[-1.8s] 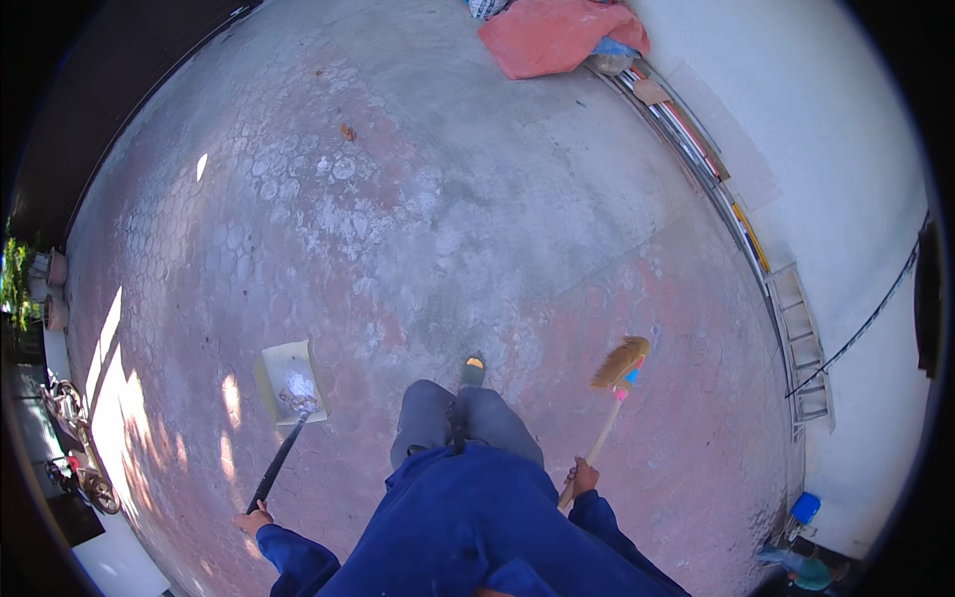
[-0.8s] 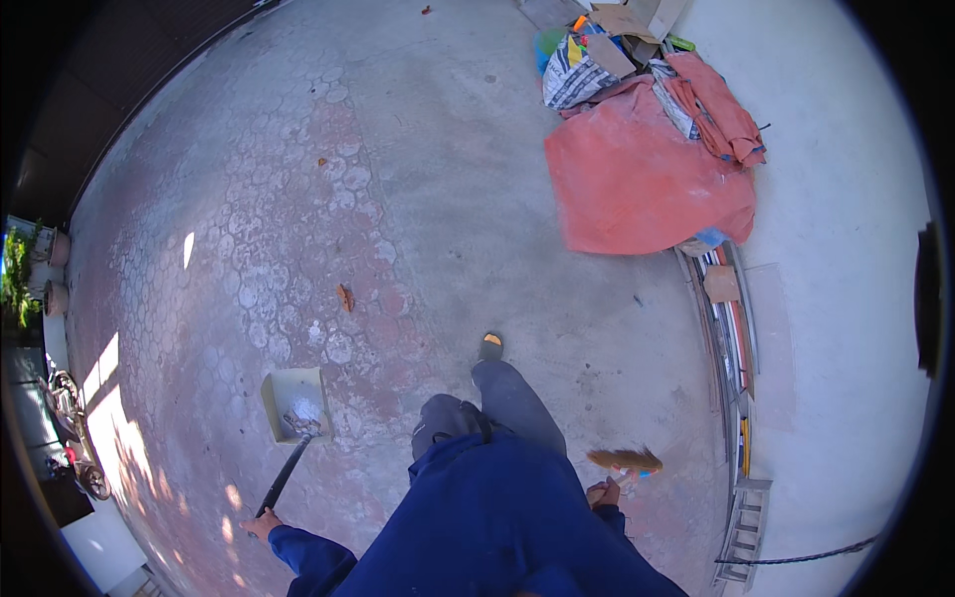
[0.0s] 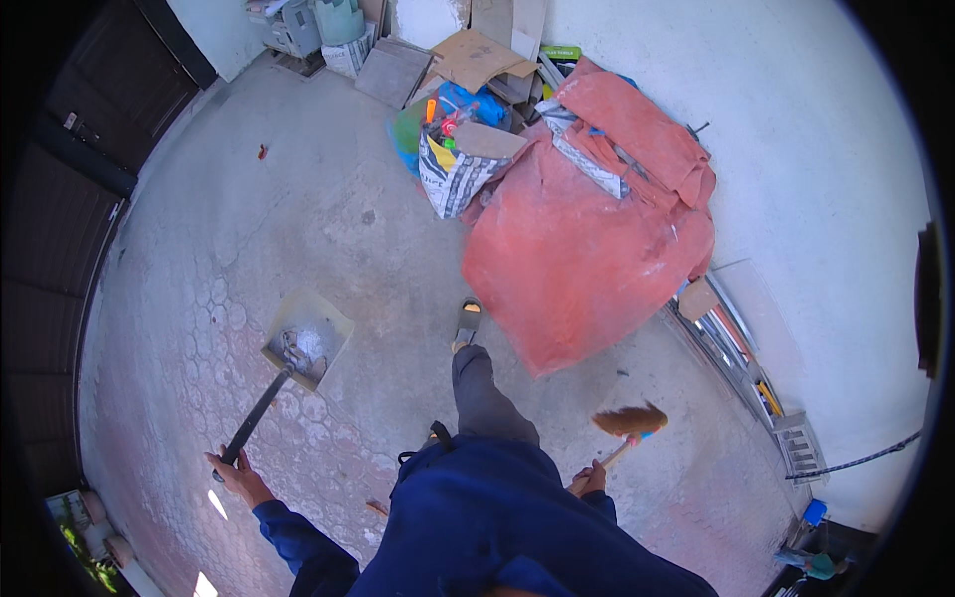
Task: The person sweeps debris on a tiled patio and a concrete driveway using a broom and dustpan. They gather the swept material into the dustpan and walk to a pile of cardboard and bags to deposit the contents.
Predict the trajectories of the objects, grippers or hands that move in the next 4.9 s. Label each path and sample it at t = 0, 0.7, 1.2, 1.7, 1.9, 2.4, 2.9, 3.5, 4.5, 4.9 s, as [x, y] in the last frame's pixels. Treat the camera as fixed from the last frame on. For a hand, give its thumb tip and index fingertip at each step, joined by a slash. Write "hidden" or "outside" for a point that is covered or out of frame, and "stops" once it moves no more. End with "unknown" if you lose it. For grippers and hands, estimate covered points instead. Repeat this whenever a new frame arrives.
long-handled pale green dustpan: [304, 343] [369, 78] [419, 22] [432, 34] [443, 44] [441, 77] [433, 101] [430, 113] [429, 98] [428, 74]
straw broom with wooden handle: [631, 430] [606, 354] [538, 366] [484, 387] [481, 386] [481, 386] [465, 380] [509, 320] [542, 282] [537, 262]
left hand: [205, 458]/[218, 455] outside/[226, 6] outside outside outside outside [533, 7]/[515, 5] [518, 7]/[500, 4] outside outside
right hand: [597, 460]/[594, 469] [561, 373]/[551, 382] [503, 379]/[490, 384] [471, 403]/[461, 405] [464, 403]/[454, 404] [455, 415]/[442, 413] [446, 414]/[437, 409] [472, 373]/[458, 366] [466, 344]/[452, 340] [469, 331]/[456, 327]

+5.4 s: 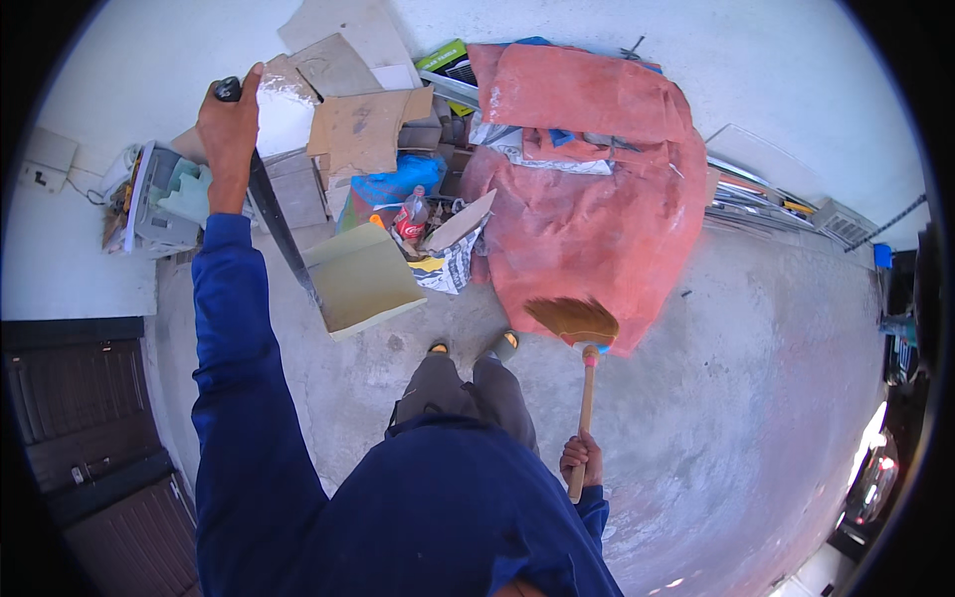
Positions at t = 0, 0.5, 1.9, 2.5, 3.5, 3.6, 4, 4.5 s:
long-handled pale green dustpan: [358, 279] [321, 317] [579, 485] [625, 451] [798, 460] [810, 463] [827, 496] [824, 523]
straw broom with wooden handle: [583, 334] [564, 416] [582, 547] [629, 565] [756, 533] [765, 527] [794, 517] [803, 532]
left hand: [260, 67]/[241, 104] [165, 258]/[178, 279] [545, 434]/[523, 439] [653, 410]/[632, 406] [802, 455]/[798, 455] [809, 464]/[807, 463] [822, 498]/[824, 493] [821, 524]/[824, 520]
right hand: [589, 432]/[586, 445] [556, 494]/[553, 507] [534, 582]/[530, 588] [593, 588]/[589, 594] [734, 557]/[733, 561] [744, 548]/[743, 551] [787, 520]/[786, 522] [808, 518]/[809, 515]

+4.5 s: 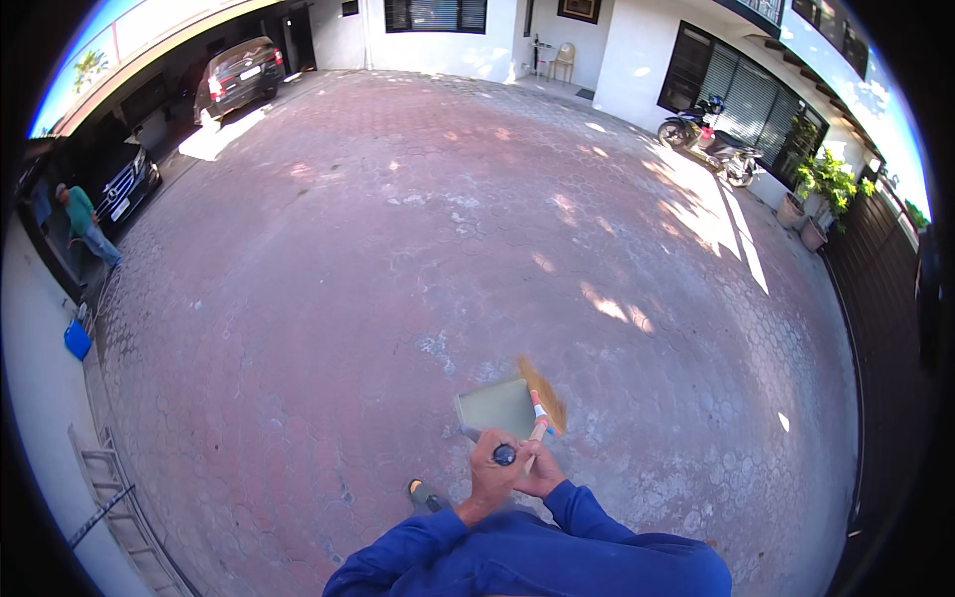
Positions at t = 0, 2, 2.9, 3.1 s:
long-handled pale green dustpan: [495, 412] [381, 117] [354, 99] [349, 94]
straw broom with wooden handle: [542, 403] [387, 102] [362, 92] [357, 85]
left hand: [529, 448]/[511, 451] [321, 219]/[322, 223] [280, 125]/[280, 128] [298, 143]/[299, 146]
right hand: [520, 448]/[511, 450] [391, 100]/[385, 103] [367, 87]/[364, 92] [361, 82]/[359, 85]

